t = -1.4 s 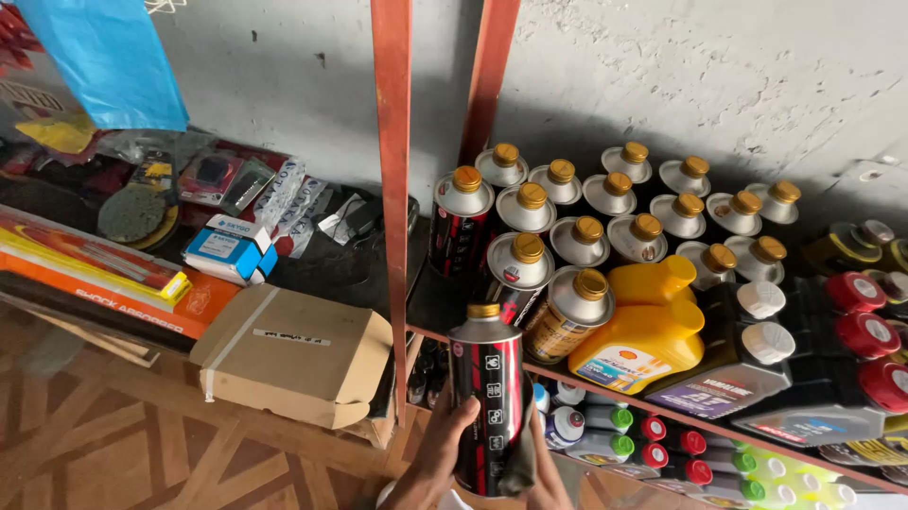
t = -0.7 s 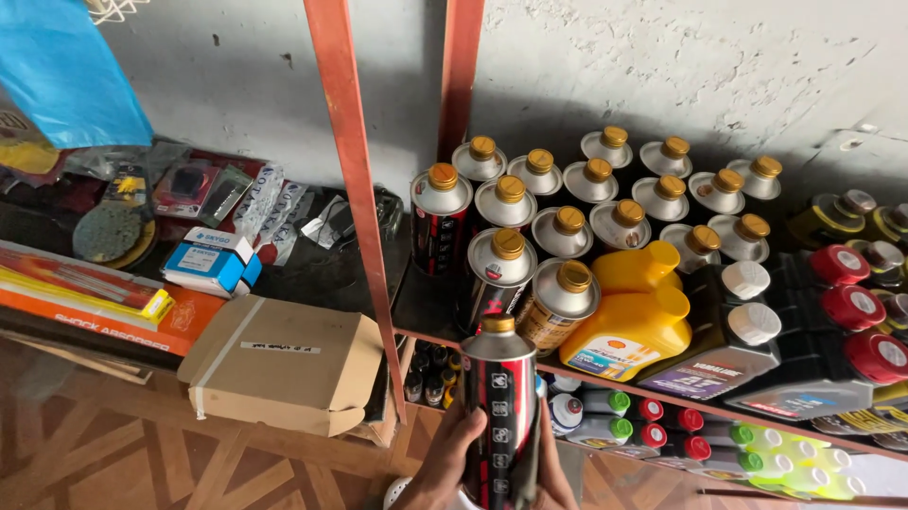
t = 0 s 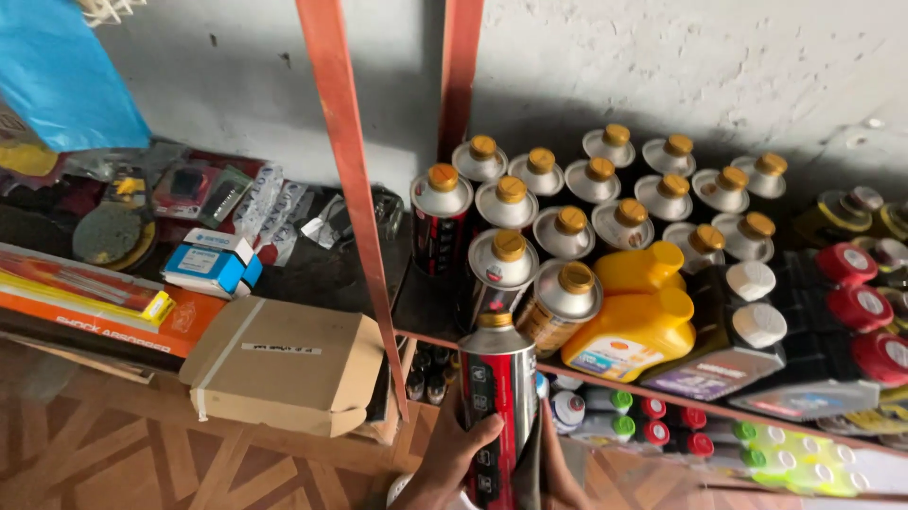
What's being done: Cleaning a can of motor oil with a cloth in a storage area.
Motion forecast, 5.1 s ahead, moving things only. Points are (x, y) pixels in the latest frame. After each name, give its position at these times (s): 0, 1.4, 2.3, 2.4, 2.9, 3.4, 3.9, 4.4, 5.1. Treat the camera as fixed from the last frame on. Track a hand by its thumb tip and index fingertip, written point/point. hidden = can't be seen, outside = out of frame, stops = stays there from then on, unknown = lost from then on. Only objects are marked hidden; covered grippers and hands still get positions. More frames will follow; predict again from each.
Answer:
black and red motor oil can with gold cap: (498, 414) (520, 424) (494, 405) (489, 402) (492, 399) (502, 410) (500, 399) (513, 383) (474, 394)
olive-grey cloth: (529, 456) (544, 405) (503, 426) (504, 444) (501, 414) (521, 391) (524, 459) (523, 464) (507, 462)
left hand: (499, 423)/(492, 378) (522, 433)/(504, 367) (479, 409)/(480, 364) (474, 404)/(471, 359) (477, 411)/(473, 363) (498, 416)/(495, 362) (493, 415)/(490, 350) (521, 419)/(491, 337) (479, 414)/(472, 357)
right hand: (512, 470)/(522, 413) (538, 425)/(566, 344) (488, 487)/(489, 423) (485, 504)/(494, 440) (487, 478)/(484, 417) (513, 424)/(527, 349) (511, 484)/(539, 398) (512, 480)/(554, 400) (511, 469)/(520, 401)

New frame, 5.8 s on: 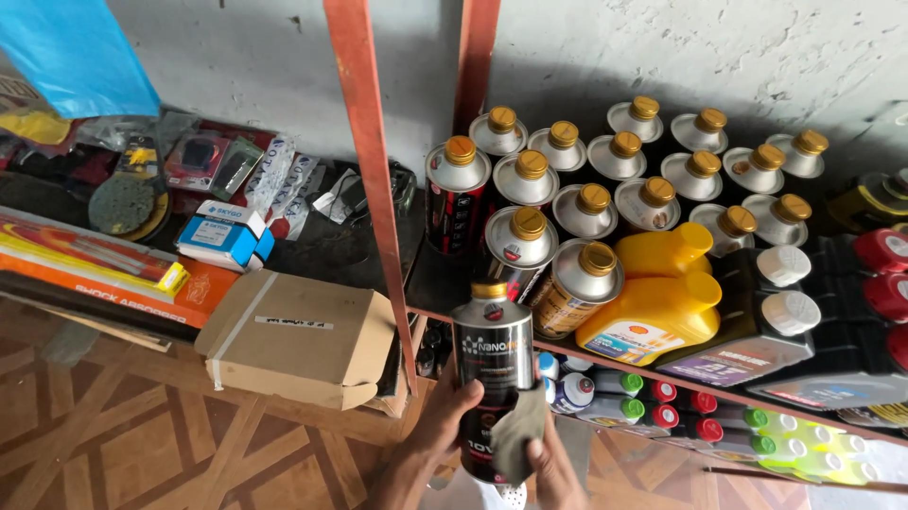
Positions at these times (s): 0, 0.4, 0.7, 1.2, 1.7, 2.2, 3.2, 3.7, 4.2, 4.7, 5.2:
black and red motor oil can with gold cap: (495, 382) (514, 400) (494, 394) (498, 392) (506, 397) (504, 388) (490, 375) (495, 375) (502, 379) (514, 394) (520, 395)
olive-grey cloth: (519, 429) (525, 381) (507, 420) (511, 372) (506, 366) (527, 372) (492, 448) (502, 420) (507, 411) (528, 358) (557, 409)
left hand: (484, 393)/(495, 339) (493, 398)/(512, 362) (483, 411)/(494, 361) (488, 389)/(493, 355) (491, 385)/(507, 353) (500, 396)/(497, 343) (484, 383)/(486, 340) (484, 375)/(486, 334) (494, 380)/(495, 337) (500, 379)/(501, 345) (510, 392)/(518, 356)
right hand: (530, 444)/(525, 386) (529, 403)/(562, 329) (509, 438)/(532, 365) (504, 417)/(522, 346) (511, 390)/(531, 316) (526, 390)/(546, 316) (524, 480)/(519, 400) (522, 443)/(520, 391) (489, 474)/(515, 398) (511, 430)/(537, 337) (522, 473)/(546, 381)

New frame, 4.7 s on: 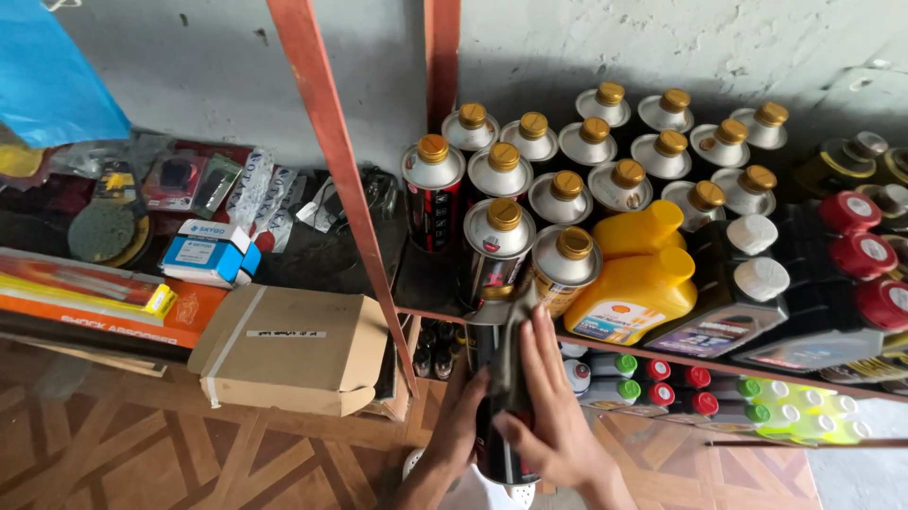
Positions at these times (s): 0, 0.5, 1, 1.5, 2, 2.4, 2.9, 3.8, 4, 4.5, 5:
black and red motor oil can with gold cap: (502, 387) (508, 387) (489, 380) (491, 372) (499, 384) (482, 381) (474, 373) (494, 386) (510, 393) (478, 384) (485, 387)
olive-grey cloth: (511, 348) (545, 397) (509, 431) (504, 350) (517, 327) (512, 436) (491, 443) (519, 419) (520, 348) (507, 419) (498, 378)
left hand: (489, 374)/(489, 341) (498, 384)/(504, 349) (490, 384)/(488, 341) (475, 366)/(474, 334) (491, 373)/(488, 337) (489, 384)/(485, 339) (463, 379)/(473, 342) (446, 402)/(502, 353) (479, 382)/(500, 372) (453, 388)/(474, 351) (457, 383)/(476, 361)
right hand: (501, 420)/(518, 327) (516, 463)/(533, 370) (507, 469)/(502, 432) (490, 460)/(491, 368) (507, 419)/(509, 331) (531, 402)/(522, 371) (504, 462)/(505, 415) (523, 440)/(528, 394) (536, 435)/(537, 327) (525, 418)/(520, 374) (490, 461)/(495, 380)

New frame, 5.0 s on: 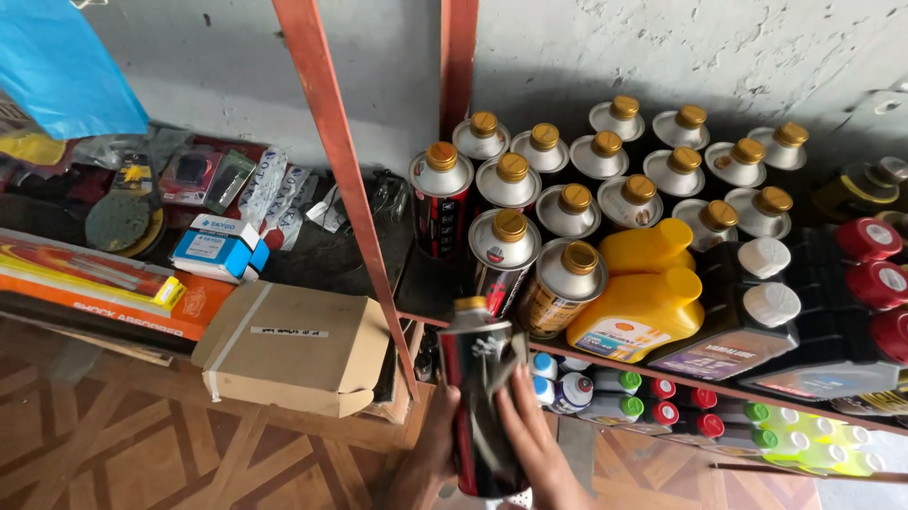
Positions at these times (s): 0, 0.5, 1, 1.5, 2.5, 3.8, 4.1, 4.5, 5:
black and red motor oil can with gold cap: (484, 398) (497, 403) (472, 376) (487, 379) (512, 382) (514, 392) (529, 415) (510, 424) (507, 422)
olive-grey cloth: (497, 390) (508, 359) (542, 438) (524, 470) (615, 404) (533, 403) (570, 371) (562, 381) (557, 412)
left hand: (456, 392)/(476, 370) (464, 379)/(505, 361) (469, 387)/(472, 354) (499, 404)/(483, 337) (531, 429)/(507, 340) (528, 443)/(495, 353) (534, 472)/(515, 369) (522, 465)/(510, 363) (520, 470)/(511, 371)
right hand: (485, 474)/(492, 393) (520, 434)/(518, 339) (572, 472)/(525, 431) (571, 469)/(505, 412) (618, 461)/(624, 429) (511, 467)/(533, 429) (579, 427)/(545, 370) (554, 446)/(532, 360) (563, 469)/(534, 413)

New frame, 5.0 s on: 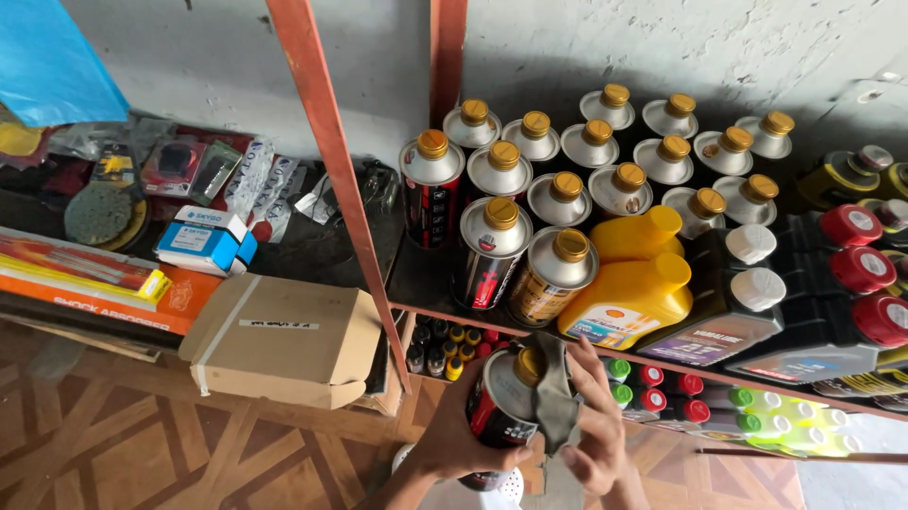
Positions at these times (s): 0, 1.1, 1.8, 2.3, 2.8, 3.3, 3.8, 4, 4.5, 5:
black and red motor oil can with gold cap: (505, 408) (522, 420) (502, 433) (504, 440) (501, 432) (464, 374) (485, 385) (534, 367) (484, 344) (499, 342)
olive-grey cloth: (555, 397) (570, 376) (539, 403) (534, 415) (531, 398) (538, 437) hidden hidden hidden hidden
left hand: (519, 455)/(508, 358) (525, 471)/(524, 378) (508, 484)/(517, 386) (510, 489)/(526, 397) (507, 478)/(519, 393) (463, 409)/(465, 324) (449, 412)/(491, 342) (513, 417)/(487, 315) (500, 406)/(464, 312) (486, 405)/(489, 307)
right hand: (561, 452)/(532, 399) (591, 408)/(582, 407) (563, 461)/(528, 427) (552, 442)/(535, 420) (522, 389)/(548, 405) (535, 420)/(525, 374) (475, 480)/(480, 398) (469, 452)/(496, 384) (498, 458)/(517, 375) (495, 403)/(502, 277)

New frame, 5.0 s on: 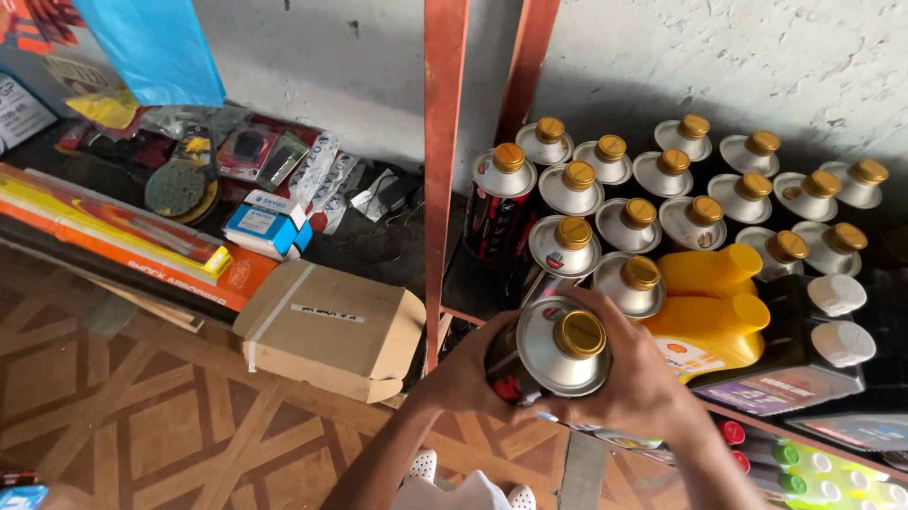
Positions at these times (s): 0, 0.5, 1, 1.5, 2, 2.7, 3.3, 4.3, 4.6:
black and red motor oil can with gold cap: (548, 354) (506, 299) (486, 253) (484, 256) (487, 255) (485, 261) (490, 268) stops
black and red motor oil can with gold cap: (498, 201) (498, 201) (498, 201) (498, 201) (498, 201) (498, 201) (498, 201) (517, 154) (598, 181)
left hand: (526, 416)/(537, 318) (463, 349)/(455, 307) (396, 255)/(423, 236) (437, 256)/(465, 238) (492, 291)/(426, 229) (493, 296)/(416, 230) (453, 299)/(426, 262) (499, 313)/(494, 275) (566, 295)/(516, 216)
right hand: (538, 414)/(560, 289) (516, 347)/(510, 253) (494, 280)/(496, 211) (485, 272)/(513, 234) (518, 243)/(528, 167) (559, 292)/(602, 205) (539, 201)/(495, 127) (570, 202)/(506, 99) (666, 251)/(597, 120)

